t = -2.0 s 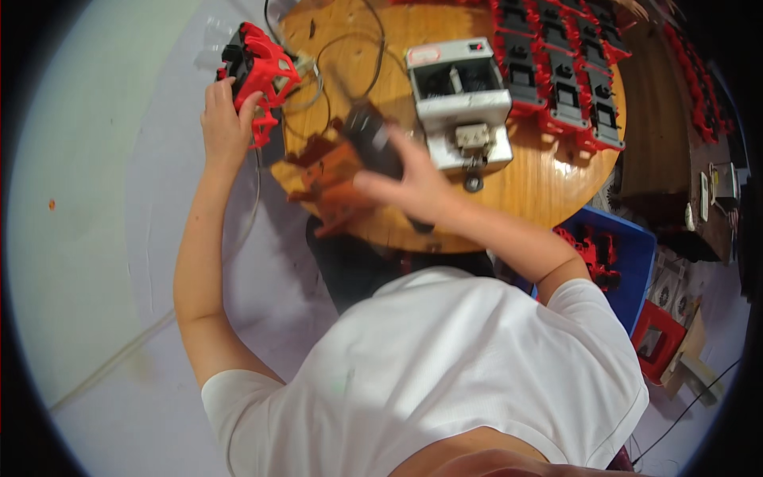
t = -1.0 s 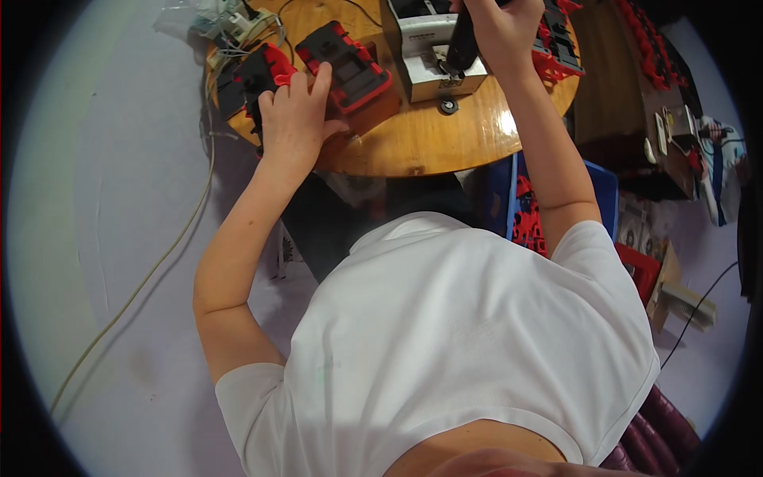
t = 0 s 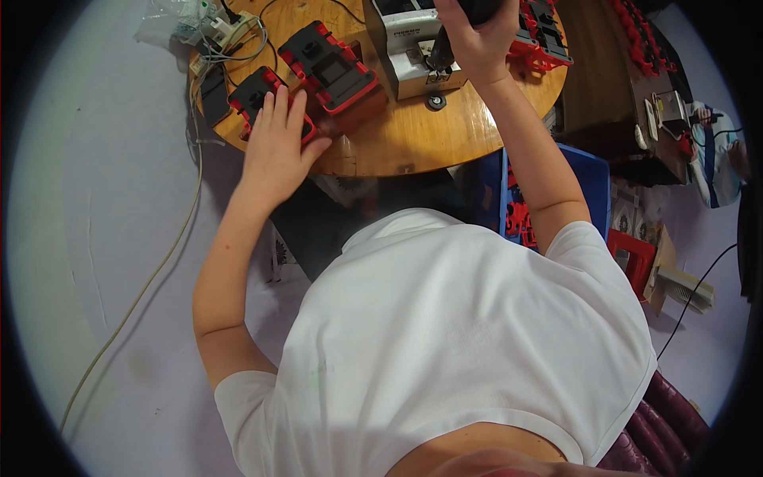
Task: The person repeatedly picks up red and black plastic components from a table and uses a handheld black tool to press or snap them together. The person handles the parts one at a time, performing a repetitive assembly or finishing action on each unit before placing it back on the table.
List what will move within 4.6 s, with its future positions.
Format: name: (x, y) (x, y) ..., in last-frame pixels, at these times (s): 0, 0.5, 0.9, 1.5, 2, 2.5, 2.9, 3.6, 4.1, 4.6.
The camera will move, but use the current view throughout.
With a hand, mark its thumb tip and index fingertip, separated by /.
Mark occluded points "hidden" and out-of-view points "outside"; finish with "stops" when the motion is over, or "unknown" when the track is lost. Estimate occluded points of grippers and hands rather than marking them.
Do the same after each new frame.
black electric screwdriver: (465, 17) (465, 15) (458, 16) (462, 24) (464, 24) (458, 12) (465, 17) (449, 11) (432, 18) (387, 13)
left hand: (318, 135)/(299, 93) (369, 83)/(345, 35) (323, 70)/(295, 41) (325, 74)/(302, 28) (373, 74)/(374, 50) (413, 93)/(418, 75) (299, 48)/(290, 31) (384, 92)/(374, 59) (297, 58)/(283, 37) (302, 59)/(290, 45)

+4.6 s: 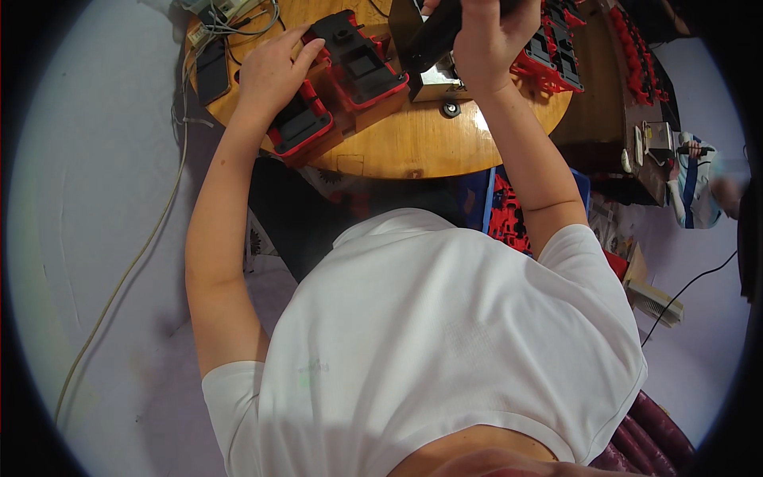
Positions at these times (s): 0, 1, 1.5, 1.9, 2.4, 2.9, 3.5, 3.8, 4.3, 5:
black electric screwdriver: (453, 18) (512, 42) (510, 42) (513, 43) (435, 34) (376, 35) (480, 38) (506, 46) (447, 42) (311, 52)
left hand: (320, 44)/(305, 26) (313, 46)/(301, 30) (315, 45)/(300, 31) (314, 46)/(300, 30) (317, 44)/(304, 28) (309, 51)/(291, 47) (318, 44)/(305, 28) (315, 44)/(302, 30) (321, 44)/(297, 26) (315, 46)/(309, 16)
right hand: outside (517, 7)/outside (518, 7)/outside (515, 18)/(531, 7) outside (328, 20)/outside outside (512, 16)/outside outside (264, 63)/outside

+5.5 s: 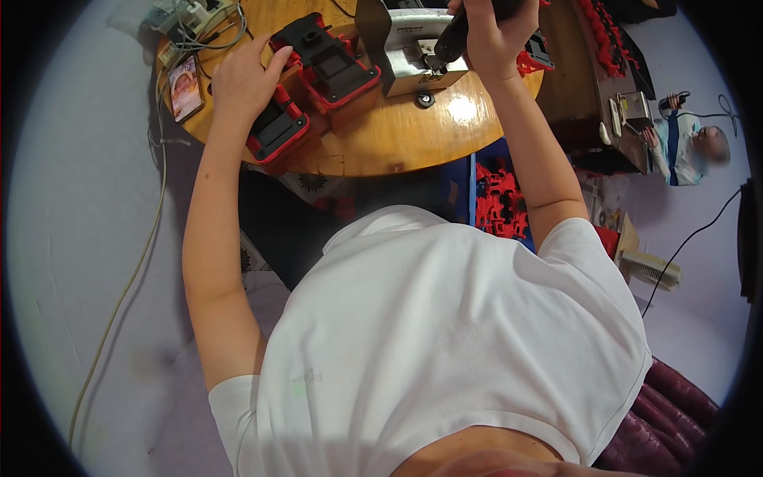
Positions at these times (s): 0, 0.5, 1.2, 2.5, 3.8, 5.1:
black electric screwdriver: (472, 19) (459, 23) (471, 24) (235, 88) (312, 54) outside
left hand: (289, 49)/(265, 37) (286, 50)/(262, 37) (287, 49)/(266, 38) (275, 34)/(263, 6) (283, 52)/(263, 36) (292, 59)/(281, 38)
right hand: outside outside outside (204, 55)/(232, 4) outside outside

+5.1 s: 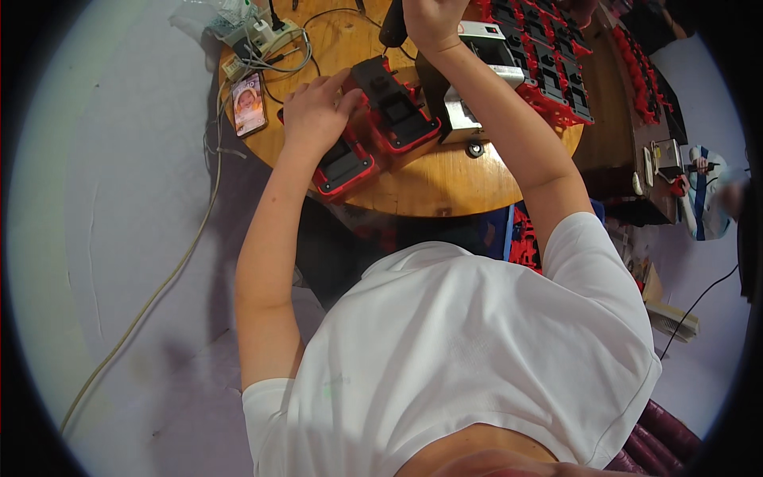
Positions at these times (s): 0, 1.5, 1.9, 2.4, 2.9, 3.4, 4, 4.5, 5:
black electric screwdriver: (397, 17) (534, 74) (500, 69) (348, 31) (341, 38) (527, 77) (533, 82) (456, 61) (313, 50)
left hand: (357, 96)/(346, 74) (348, 91)/(334, 72) (348, 90)/(326, 75) (357, 93)/(332, 82) (358, 94)/(333, 79) (355, 90)/(331, 70) (328, 101)/(301, 82) (331, 114)/(291, 84) (342, 112)/(295, 92)
right hand: outside (524, 55)/(540, 44) (506, 12)/(507, 13) outside outside (530, 29)/(537, 18) (533, 63)/(552, 43) outside outside

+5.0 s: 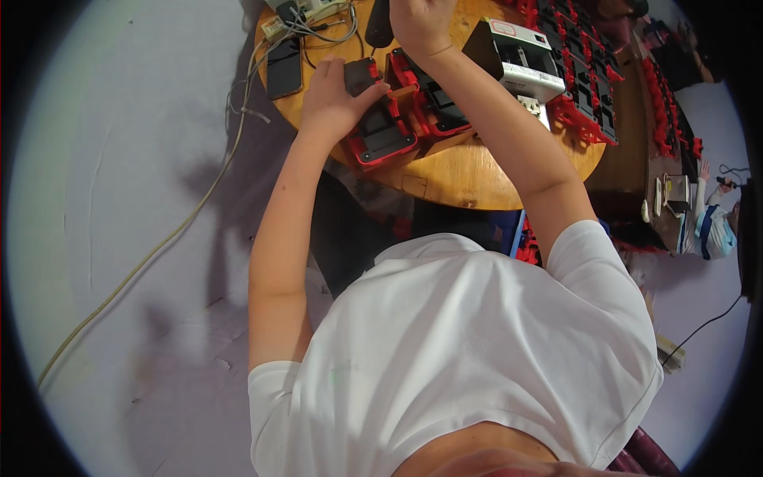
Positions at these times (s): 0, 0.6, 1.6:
black electric screwdriver: (383, 18) (374, 23) (572, 93)
right hand: outside outside (584, 75)/(590, 62)

